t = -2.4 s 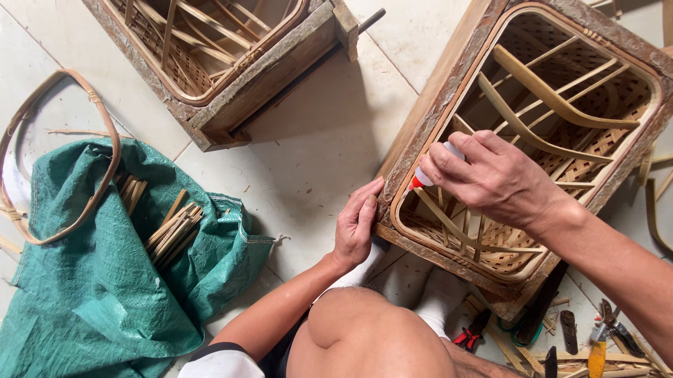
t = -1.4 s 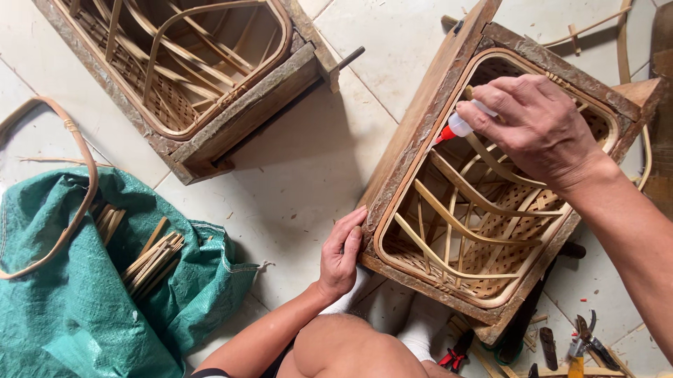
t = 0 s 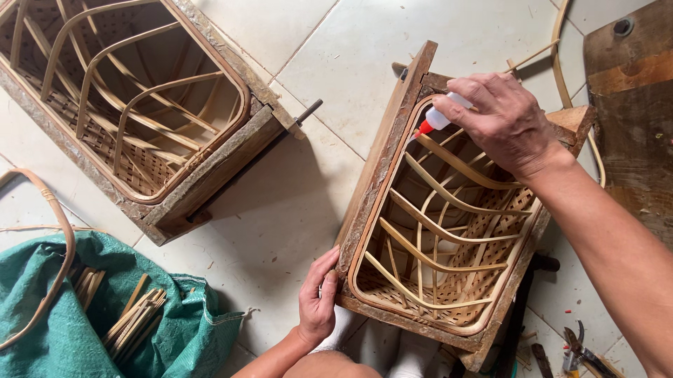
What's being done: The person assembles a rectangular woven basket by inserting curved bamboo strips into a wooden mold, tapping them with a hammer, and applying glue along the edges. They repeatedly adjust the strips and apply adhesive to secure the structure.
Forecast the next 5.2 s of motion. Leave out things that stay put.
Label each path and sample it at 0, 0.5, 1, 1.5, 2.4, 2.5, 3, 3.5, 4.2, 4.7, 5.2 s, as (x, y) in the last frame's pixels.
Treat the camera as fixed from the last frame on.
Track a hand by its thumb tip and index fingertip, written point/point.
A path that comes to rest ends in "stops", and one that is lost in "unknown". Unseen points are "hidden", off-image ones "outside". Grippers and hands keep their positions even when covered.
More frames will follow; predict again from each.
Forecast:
white glue bottle with red nozzle: (444, 113) (502, 89) (499, 131) (529, 147) (610, 249) (586, 266) (585, 227) (596, 177) (582, 309) (558, 305) (580, 331)
wooden mold with basket and five cross ribs: (447, 215) (442, 212) (431, 221) (432, 224) (413, 224) (412, 217) (408, 212) (406, 213) (418, 207) (427, 203) (413, 198)
left hand: (332, 275)/(338, 253) (330, 278)/(335, 255) (329, 278)/(334, 255) (328, 279)/(333, 256) (322, 276)/(325, 255) (325, 276)/(327, 255) (323, 273)/(326, 253) (321, 274)/(324, 253) (346, 288)/(340, 260) (364, 326)/(364, 305) (363, 316)/(371, 295)
right hand: (454, 108)/(439, 98) (504, 90)/(513, 76) (493, 147)/(506, 120) (522, 160)/(533, 136) (579, 249)/(567, 235) (561, 261)/(536, 250) (557, 222)/(542, 219) (573, 185)/(589, 168) (538, 301)/(537, 291) (537, 295)/(556, 294) (462, 357)/(477, 339)

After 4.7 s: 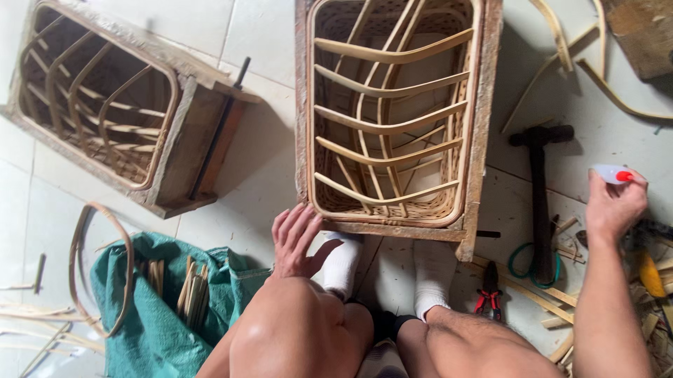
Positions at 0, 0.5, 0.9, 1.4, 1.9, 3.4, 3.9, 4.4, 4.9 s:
wooden mold with basket and five cross ribs: (392, 110) (382, 112) (386, 119) (395, 113) (419, 113) (422, 129) (368, 142) (261, 155) (126, 105)
left hand: (339, 239)/(318, 214) (343, 231)/(333, 207) (341, 231)/(330, 206) (343, 244)/(324, 214) (171, 199)/(139, 207) outside (249, 96)/(244, 105) (188, 226)/(183, 218) (224, 169)/(216, 161)
right hand: (592, 174)/(620, 166) (470, 254)/(486, 232) (526, 202)/(545, 191) (522, 190)/(543, 176) (474, 258)/(503, 226) (492, 231)/(502, 206) (518, 181)/(540, 154) (381, 194)/(387, 169) (270, 140)/(268, 103)

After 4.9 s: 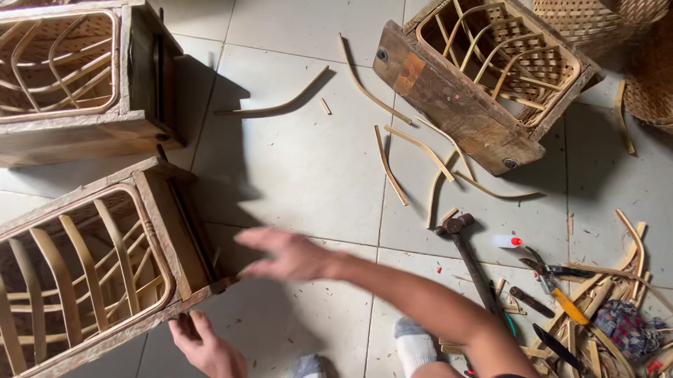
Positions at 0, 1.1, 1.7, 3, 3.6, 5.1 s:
wooden mold with basket and five cross ribs: (84, 273) (92, 249) stops
wooden mold with basket and four cross ribs: (489, 73) (489, 73) (489, 73) (489, 73) (489, 73) (420, 162)
bunch of curved bamboo strips: (431, 163) (416, 146) (346, 165) (429, 263) (578, 289) (577, 300)
left hand: (202, 313)/(186, 305) (307, 132)/(302, 130) (356, 166)/(353, 176) (419, 258)/(413, 270) (401, 301)/(389, 275) (321, 197)/(297, 171)
right hand: (256, 273)/(246, 238) (406, 167)/(445, 140) (367, 159)/(362, 155) (404, 320)/(394, 301) (566, 316)/(592, 315) (403, 249)/(410, 238)

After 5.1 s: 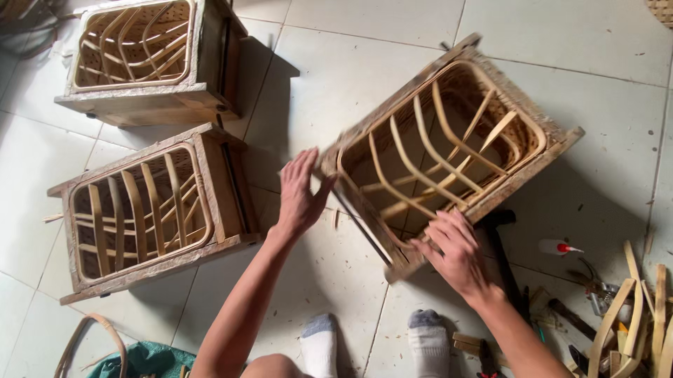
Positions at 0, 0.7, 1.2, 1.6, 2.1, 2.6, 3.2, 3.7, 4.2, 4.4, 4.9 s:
wooden mold with basket and four cross ribs: (442, 152) (402, 190) (406, 196) (408, 200) (411, 206) (411, 201) (410, 196) (408, 204) (404, 209) (406, 211) (426, 198)
hammer with dark handle: (503, 257) (503, 257) (523, 298) (447, 342) (402, 329) (482, 329) (498, 242) (470, 152) (346, 139) (312, 179) (281, 270)
left hand: (335, 177)/(314, 149) (337, 253)/(318, 231) (346, 298)/(372, 279) (350, 294)/(375, 279) (341, 269)/(319, 239) (335, 261)/(326, 237) (335, 259)/(331, 237) (336, 254)/(332, 237) (332, 253)/(327, 235) (332, 255)/(327, 236) (320, 272)/(332, 260)
right hand: (415, 244)/(426, 235) (499, 255)/(511, 239) (529, 289)/(532, 297) (483, 354)/(481, 336) (461, 344)/(454, 316) (518, 348)/(517, 336) (518, 233)/(515, 219) (484, 135)/(485, 145) (377, 139)/(383, 149) (361, 184)/(359, 168) (366, 279)/(358, 250)

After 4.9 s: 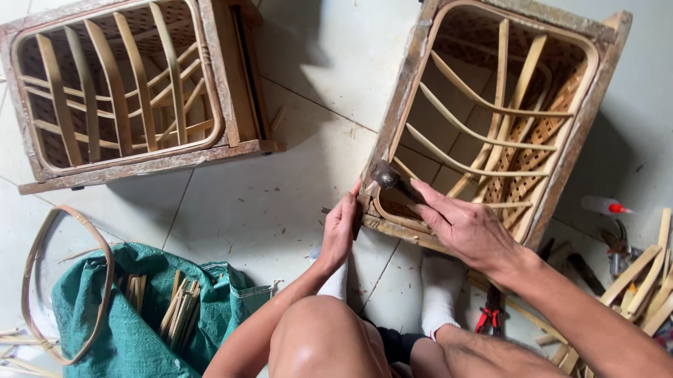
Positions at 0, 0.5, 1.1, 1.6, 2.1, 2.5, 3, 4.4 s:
white glue bottle with red nozzle: (603, 206) (603, 206) (603, 206) (603, 206) (603, 206) hidden hidden outside
wooden mold with basket and four cross ribs: (492, 126) (460, 140) (471, 134) (470, 133) (468, 127) (472, 139) (479, 141) (455, 140)
hammer with dark handle: (419, 200) (485, 282) (501, 289) (563, 282) (576, 215) (607, 122) (598, 145) (593, 173)
left hand: (349, 195)/(359, 183) (385, 237)/(393, 200) (395, 240)/(399, 215) (393, 242)/(421, 230) (387, 238)/(423, 227) (399, 246)/(427, 230) (401, 239)/(409, 208) (383, 152)/(372, 124)
right hand: (425, 210)/(418, 177) (492, 301)/(498, 276) (507, 303)/(512, 276) (556, 289)/(558, 270) (579, 209)/(581, 188) (607, 88)/(589, 105) (602, 118)/(599, 119) outside

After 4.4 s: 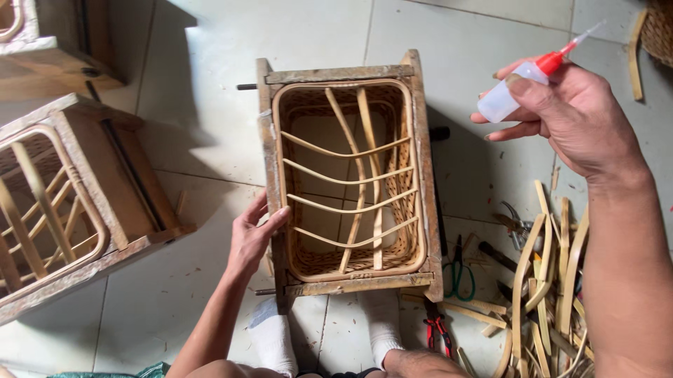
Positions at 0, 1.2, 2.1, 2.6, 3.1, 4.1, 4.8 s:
white glue bottle with red nozzle: (515, 91) (327, 79) (359, 81) (379, 81) (411, 77) (427, 142) (438, 101)
left hand: (285, 212)/(272, 186) (277, 151)/(264, 130) stops
right hand: (522, 83)/(501, 77) (351, 95)/(350, 72) (379, 89)/(386, 78) (397, 94)/(402, 78) (429, 89)/(432, 74) (435, 145)/(434, 156) (444, 120)/(454, 99)

